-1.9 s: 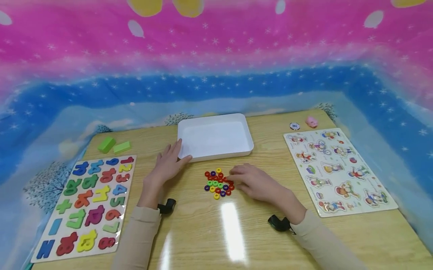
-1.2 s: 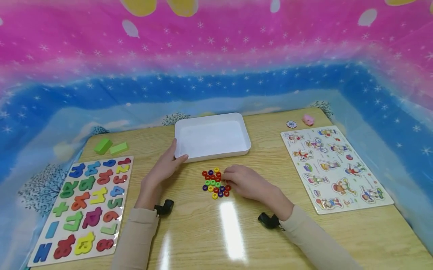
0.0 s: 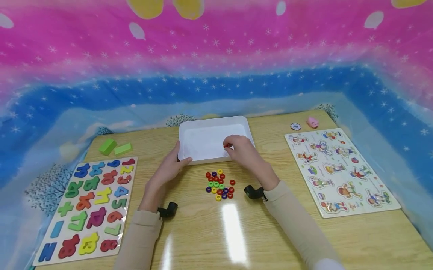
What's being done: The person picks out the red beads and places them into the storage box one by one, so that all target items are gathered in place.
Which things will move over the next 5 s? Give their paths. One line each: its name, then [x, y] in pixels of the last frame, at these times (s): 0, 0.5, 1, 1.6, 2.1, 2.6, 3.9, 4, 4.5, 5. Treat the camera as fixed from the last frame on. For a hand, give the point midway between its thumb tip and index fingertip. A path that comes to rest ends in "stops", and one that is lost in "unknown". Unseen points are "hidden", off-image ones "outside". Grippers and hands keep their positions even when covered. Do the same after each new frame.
red bead: [233, 182] [233, 182] [233, 182] [233, 182] [233, 182] [232, 182] [232, 143] [232, 143] [232, 146] hidden
right hand: [225, 148] [225, 146] [226, 146] [226, 155] [232, 179] [231, 184] [231, 145] [231, 145] [230, 144] [228, 153]

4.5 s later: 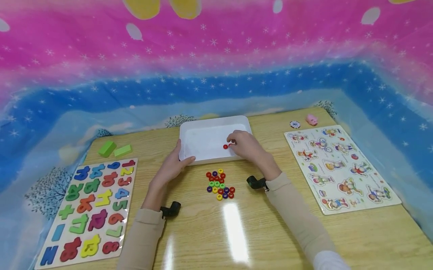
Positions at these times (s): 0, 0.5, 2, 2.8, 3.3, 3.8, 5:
red bead: [223, 175] [223, 175] [223, 174] [237, 140] [238, 142] hidden [239, 145]
right hand: [230, 144] [228, 152] [228, 179] [236, 141] [238, 142] [229, 155] [221, 181]

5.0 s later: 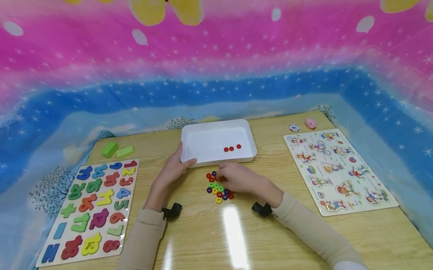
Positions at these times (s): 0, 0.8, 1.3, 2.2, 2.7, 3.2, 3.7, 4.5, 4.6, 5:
red bead: [221, 179] [217, 148] [218, 151] stops
red bead: [232, 190] [232, 190] [232, 190] [232, 190] [232, 190] [234, 178] [230, 152] [226, 151] stops
right hand: [221, 182] [219, 150] [221, 152] [230, 181] [232, 191] [233, 181] [229, 155] [228, 151] [227, 150] [222, 159]

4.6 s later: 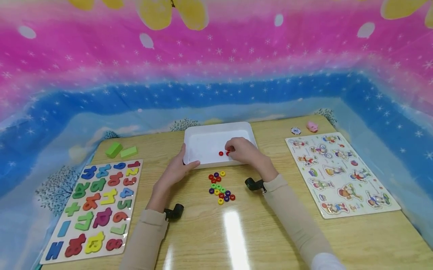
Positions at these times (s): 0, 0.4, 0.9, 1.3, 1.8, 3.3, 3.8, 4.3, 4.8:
red bead: [219, 179] [219, 179] [218, 179] [218, 179] [220, 174] hidden [234, 153] stops
red bead: [214, 181] [214, 181] [214, 181] [214, 181] [214, 181] [214, 181] [214, 181] [214, 181] [225, 162]
right hand: [229, 152] [224, 160] [218, 180] [220, 182] [220, 178] [227, 157] [213, 181] [214, 182] [225, 165]

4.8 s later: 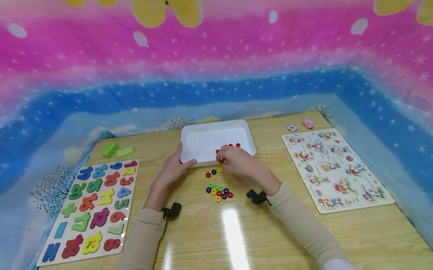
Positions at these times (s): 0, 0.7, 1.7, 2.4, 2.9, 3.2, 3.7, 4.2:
red bead: [222, 160] [236, 148] stops
red bead: [208, 175] [208, 175] [208, 175] [207, 176] [223, 154] [238, 147] [239, 148] hidden
right hand: [222, 163] [235, 149] [207, 175] [208, 177] [223, 156] [236, 148] [239, 148] [231, 166]

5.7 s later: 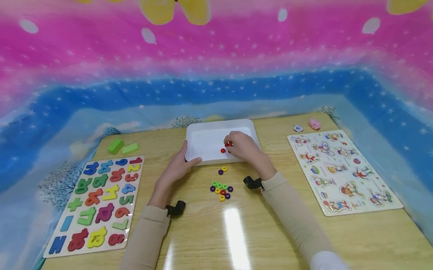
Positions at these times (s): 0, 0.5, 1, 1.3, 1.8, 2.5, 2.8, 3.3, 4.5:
red bead: [223, 192] [223, 192] [223, 192] [223, 192] [222, 191] [224, 175] [227, 153] stops
right hand: [228, 146] [225, 146] [226, 157] [222, 177] [224, 192] [224, 177] [226, 156] [233, 152] [232, 149]

